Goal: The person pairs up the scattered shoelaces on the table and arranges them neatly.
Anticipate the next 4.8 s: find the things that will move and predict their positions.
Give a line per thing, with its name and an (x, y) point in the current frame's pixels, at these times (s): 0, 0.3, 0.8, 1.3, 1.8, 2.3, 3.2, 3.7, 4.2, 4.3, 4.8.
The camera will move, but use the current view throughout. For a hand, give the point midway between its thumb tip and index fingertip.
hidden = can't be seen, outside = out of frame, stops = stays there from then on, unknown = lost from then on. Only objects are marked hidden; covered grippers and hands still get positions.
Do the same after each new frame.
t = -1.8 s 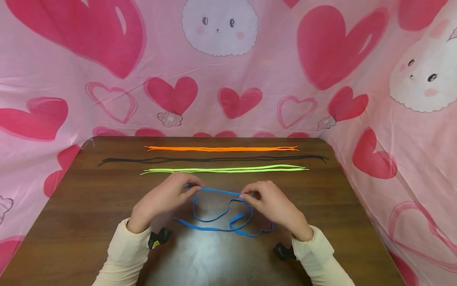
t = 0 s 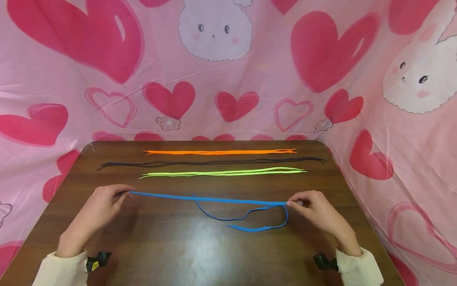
blue shoelace: (225, 200) (220, 199) (217, 199) (216, 195) (218, 194) (221, 190) (223, 185) stops
left hand: (130, 195) (121, 195) (114, 197) (116, 199) (122, 196) (130, 192) (134, 189) (148, 189) (188, 204) (191, 203) (190, 208)
right hand: (290, 208) (297, 207) (308, 206) (312, 200) (312, 196) (311, 189) (313, 184) (306, 181) (279, 207) (277, 209) (274, 215)

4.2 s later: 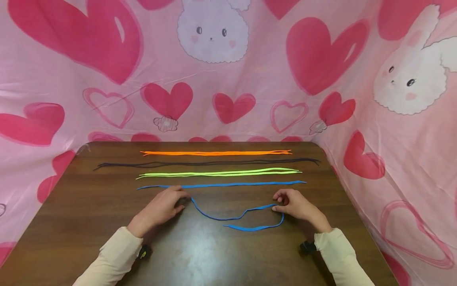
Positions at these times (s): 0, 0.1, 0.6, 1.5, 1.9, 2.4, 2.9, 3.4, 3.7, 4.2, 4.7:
blue shoelace: (263, 207) (263, 208) (261, 211) (250, 206) (235, 202) (222, 201) (218, 200) (220, 193) (220, 192) (220, 190) hidden
left hand: (186, 203) (189, 203) (187, 208) (162, 205) (146, 202) (132, 201) (126, 204) (126, 197) stops
right hand: (275, 206) (273, 208) (271, 214) (281, 212) (288, 209) (297, 206) (307, 201) (309, 195) (309, 192) (310, 189) unknown

